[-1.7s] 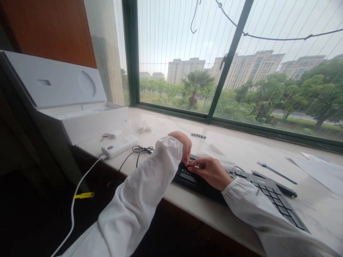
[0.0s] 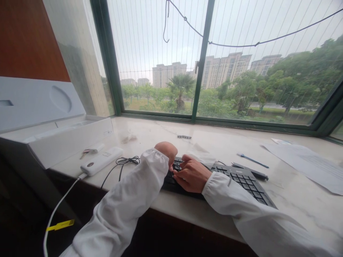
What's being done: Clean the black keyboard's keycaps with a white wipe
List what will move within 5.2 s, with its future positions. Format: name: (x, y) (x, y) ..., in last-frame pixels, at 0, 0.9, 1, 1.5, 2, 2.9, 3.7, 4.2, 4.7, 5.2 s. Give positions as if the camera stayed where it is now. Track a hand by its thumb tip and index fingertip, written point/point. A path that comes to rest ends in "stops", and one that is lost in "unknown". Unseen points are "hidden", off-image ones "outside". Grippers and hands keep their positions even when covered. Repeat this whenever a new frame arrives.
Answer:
white wipe: (198, 152) (198, 152) (198, 152) (194, 152) (192, 149) hidden (199, 142) stops
black keycap: (178, 136) (178, 136) (178, 136) (178, 136) (180, 136) (203, 143) (199, 141) (201, 140) (200, 142) hidden
right hand: (176, 176)/(180, 181) (177, 173)/(173, 174) (176, 173)/(175, 174) (200, 156)/(203, 156) (195, 157)/(199, 158) unknown

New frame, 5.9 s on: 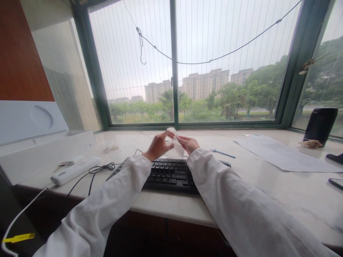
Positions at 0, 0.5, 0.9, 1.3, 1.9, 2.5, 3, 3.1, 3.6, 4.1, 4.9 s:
white wipe: (176, 143) (175, 141) (177, 144) (175, 145) (176, 143) (175, 142) (178, 144) (178, 144) (171, 152) stops
black keycap: hidden hidden hidden hidden hidden hidden (171, 139) (172, 140) (157, 160) (150, 167) (151, 168)
left hand: (173, 144)/(174, 137) (173, 142)/(175, 138) (174, 144)/(174, 140) (171, 140)/(173, 140) (173, 143)/(174, 141) (171, 144)/(171, 140) (171, 142)/(174, 138) (172, 143)/(175, 136) (154, 162)/(159, 159) (147, 168)/(151, 166) (147, 171)/(151, 166)
right hand: (175, 138)/(176, 137) (173, 139)/(171, 137) (173, 141)/(175, 139) (173, 138)/(172, 137) (174, 141)/(175, 138) (175, 140)/(176, 139) (181, 138)/(182, 138) (180, 138)/(180, 138) (175, 145)/(173, 145) (174, 148)/(172, 149) (174, 149)/(172, 150)

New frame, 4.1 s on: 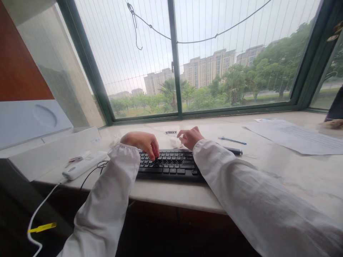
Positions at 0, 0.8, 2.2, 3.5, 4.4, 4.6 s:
left hand: (153, 160)/(158, 157) (154, 163)/(158, 158) (157, 162)/(156, 159) (155, 162)/(156, 159) (155, 161)/(153, 154) (154, 160)/(152, 154)
right hand: (180, 138)/(177, 139) (180, 139)/(178, 140) (160, 156)/(161, 156) stops

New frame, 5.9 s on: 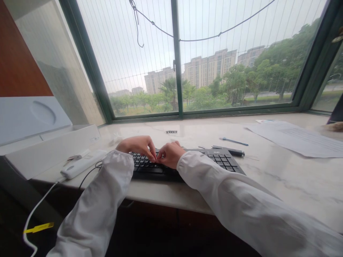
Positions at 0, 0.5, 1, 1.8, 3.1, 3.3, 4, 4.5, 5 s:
white wipe: (185, 144) (185, 144) (185, 144) (185, 144) (185, 136) (186, 136) (186, 133) (185, 130) (176, 121)
black keycap: (167, 132) (167, 132) (167, 132) (167, 132) (167, 132) (168, 132) (181, 121) (180, 124) (181, 127)
left hand: (155, 162)/(156, 159) (153, 162)/(154, 160) (152, 161)/(153, 161) (153, 146)/(150, 146) (166, 133)/(164, 129) (167, 134)/(166, 131) (180, 125)/(178, 123) (182, 128)/(183, 124) (183, 130)/(184, 129)
right hand: (156, 161)/(158, 161) (157, 162)/(158, 161) (157, 162)/(158, 161) (154, 159)/(156, 159) (187, 145)/(184, 141) (187, 144)/(184, 141) unknown

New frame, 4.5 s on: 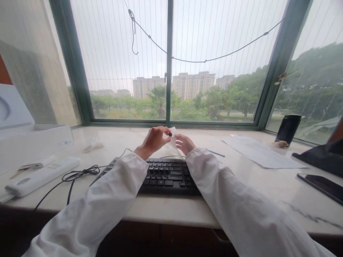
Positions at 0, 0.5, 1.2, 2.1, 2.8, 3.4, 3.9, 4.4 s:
white wipe: (174, 140) (166, 130) (168, 133) (174, 147) (174, 142) (176, 146) stops

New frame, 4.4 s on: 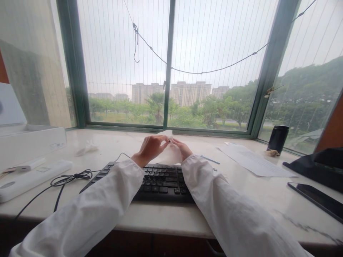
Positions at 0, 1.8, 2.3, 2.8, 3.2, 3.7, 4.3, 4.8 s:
right hand: (169, 139)/(168, 137) (167, 142)/(167, 139) (168, 142)/(167, 139) (170, 140)/(171, 138) (170, 140)/(172, 138) (175, 143)/(175, 141) (168, 140)/(167, 141) (167, 144)/(167, 143)

